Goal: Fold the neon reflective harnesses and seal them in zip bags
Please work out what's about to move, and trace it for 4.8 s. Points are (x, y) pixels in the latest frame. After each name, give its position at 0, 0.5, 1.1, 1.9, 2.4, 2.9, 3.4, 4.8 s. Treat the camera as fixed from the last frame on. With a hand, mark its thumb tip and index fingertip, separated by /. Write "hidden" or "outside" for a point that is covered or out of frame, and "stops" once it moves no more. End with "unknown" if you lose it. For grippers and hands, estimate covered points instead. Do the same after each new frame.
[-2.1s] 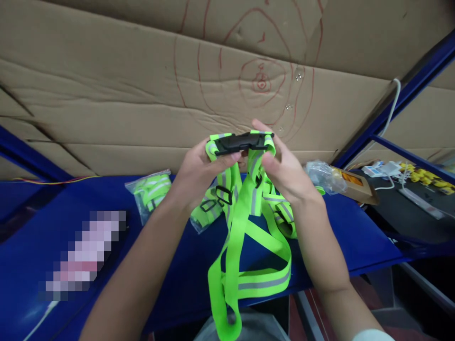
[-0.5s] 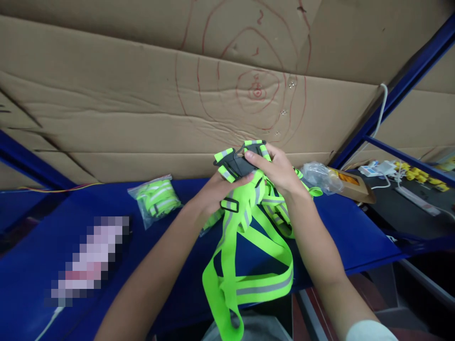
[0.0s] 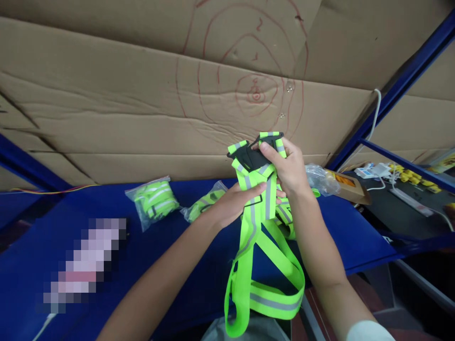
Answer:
neon green reflective harness: (257, 213) (249, 221) (254, 224) (243, 215) (237, 206) (236, 205) (245, 196) (247, 194)
left hand: (270, 185)/(277, 181) (255, 178)/(257, 181) (262, 180)/(270, 187) (231, 150)/(256, 170) (246, 167)/(249, 168) (237, 161)/(232, 152) (249, 174)/(255, 176) (246, 171)/(254, 173)
right hand: (259, 145)/(255, 148) (240, 156)/(244, 155) (248, 151)/(247, 152) (245, 166)/(243, 163) (242, 179)/(236, 164) (241, 172)/(235, 167) (243, 158)/(245, 144) (247, 172)/(249, 150)

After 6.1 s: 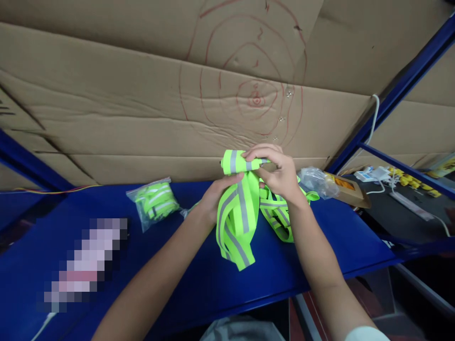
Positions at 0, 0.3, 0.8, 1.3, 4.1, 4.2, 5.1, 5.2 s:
neon green reflective harness: (240, 201) (236, 194) (239, 191) (231, 184) (218, 280) (220, 274) (238, 232) (239, 235)
clear plastic zip bag: (319, 183) (319, 183) (319, 183) (319, 183) (318, 181) (317, 175) (239, 193) (236, 197)
left hand: (246, 174)/(255, 179) (242, 171)/(244, 170) (249, 183)/(248, 169) (233, 158)/(242, 161) (223, 286)/(210, 261) unknown
right hand: (254, 168)/(245, 163) (252, 177)/(242, 169) (244, 175)/(245, 156) (237, 169)/(227, 156) (327, 187)/(327, 185) (324, 181)/(324, 179) (255, 209)/(250, 200) (253, 214)/(248, 203)

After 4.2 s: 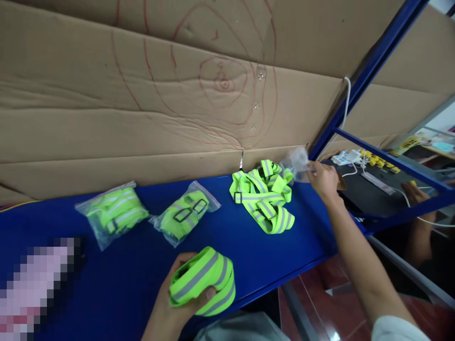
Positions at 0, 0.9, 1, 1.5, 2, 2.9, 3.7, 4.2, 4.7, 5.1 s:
neon green reflective harness: (200, 281) (217, 233) (219, 236) (219, 234) (205, 221) (203, 222) (187, 218) (196, 221) stops
clear plastic zip bag: (296, 163) (214, 191) (209, 196) (213, 190) (206, 190) (208, 192) (175, 177) (195, 178) (190, 180) (191, 178)
right hand: (304, 168)/(303, 167) (234, 206)/(227, 197) (231, 211)/(224, 201) (228, 220)/(221, 220) (227, 214)/(222, 218) (214, 235)/(200, 232) (235, 176)/(239, 172) (233, 181)/(232, 174) (213, 211)/(212, 209) (211, 213)/(206, 205)

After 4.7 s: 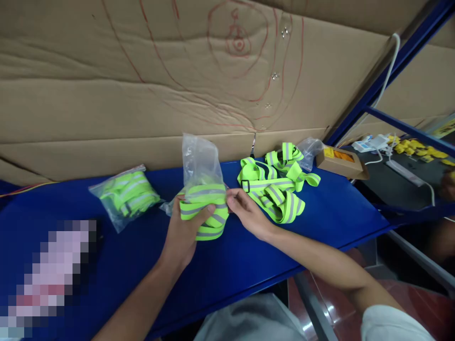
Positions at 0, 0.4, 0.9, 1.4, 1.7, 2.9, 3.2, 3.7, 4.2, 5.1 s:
neon green reflective harness: (204, 210) (206, 209) (216, 218) (218, 219) (220, 216) (235, 212) (231, 208) (232, 207) (236, 203) (213, 208)
clear plastic zip bag: (202, 166) (204, 163) (230, 178) (235, 182) (232, 179) (225, 176) (219, 170) (215, 173) (221, 164) (188, 183)
left hand: (217, 207)/(197, 200) (217, 203)/(200, 193) (225, 216)/(206, 197) (213, 219)/(210, 195) (210, 210)/(204, 193) (213, 209)/(214, 202) (209, 209)/(211, 208) (213, 210)/(215, 209) (218, 213)/(214, 204) (210, 201)/(196, 182)
right hand: (227, 200)/(225, 197) (226, 202)/(218, 193) (225, 210)/(210, 201) (220, 220)/(210, 203) (222, 207)/(216, 197) (231, 203)/(221, 205) (230, 199)/(220, 198) (230, 196)/(224, 193) (233, 192)/(232, 186) (211, 226)/(222, 182)

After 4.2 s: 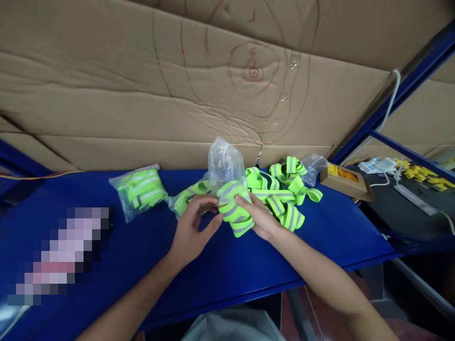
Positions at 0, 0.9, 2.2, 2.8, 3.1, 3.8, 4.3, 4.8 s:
neon green reflective harness: (236, 207) (214, 209) (198, 187) (213, 185) (243, 263) (223, 235) (214, 238) (214, 235)
clear plastic zip bag: (227, 170) (195, 184) (195, 186) (209, 186) (241, 254) (223, 235) (214, 238) (214, 233)
left hand: (219, 215)/(216, 206) (213, 203)/(203, 184) (220, 202)/(221, 197) (223, 220)/(225, 207) (228, 249)/(213, 198) (230, 216)/(227, 208) (218, 204)/(224, 204) (216, 201)/(217, 191)
right hand: (235, 196)/(235, 192) (211, 226)/(226, 187) (223, 212)/(216, 205) (229, 214)/(228, 203) (228, 241)/(233, 246) (243, 199)/(246, 210) (242, 213)/(247, 215) (239, 211)/(244, 214)

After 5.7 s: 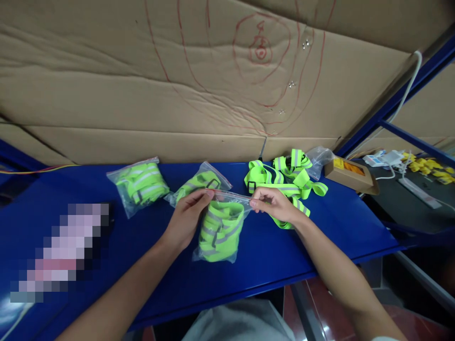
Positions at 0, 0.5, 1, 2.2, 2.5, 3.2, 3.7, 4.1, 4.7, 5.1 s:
neon green reflective harness: (221, 230) (222, 235) (224, 236) (224, 241) (225, 241) (226, 249) (227, 249) (228, 249) (228, 253) (231, 247)
clear plastic zip bag: (221, 227) (222, 232) (224, 233) (224, 238) (224, 238) (225, 245) (226, 246) (226, 248) (227, 250) (230, 245)
left hand: (215, 192)/(218, 196) (219, 196)/(223, 200) (227, 203)/(228, 200) (228, 202)/(230, 205) (227, 202)/(229, 207) (233, 209)/(231, 212) (231, 205)/(231, 213) (231, 206)/(232, 215) (234, 211)/(233, 213) (229, 203)/(236, 208)
right hand: (248, 204)/(253, 208) (245, 205)/(250, 208) (242, 205)/(247, 208) (243, 212)/(245, 211) (243, 212)/(244, 212) (237, 213)/(240, 213) stops

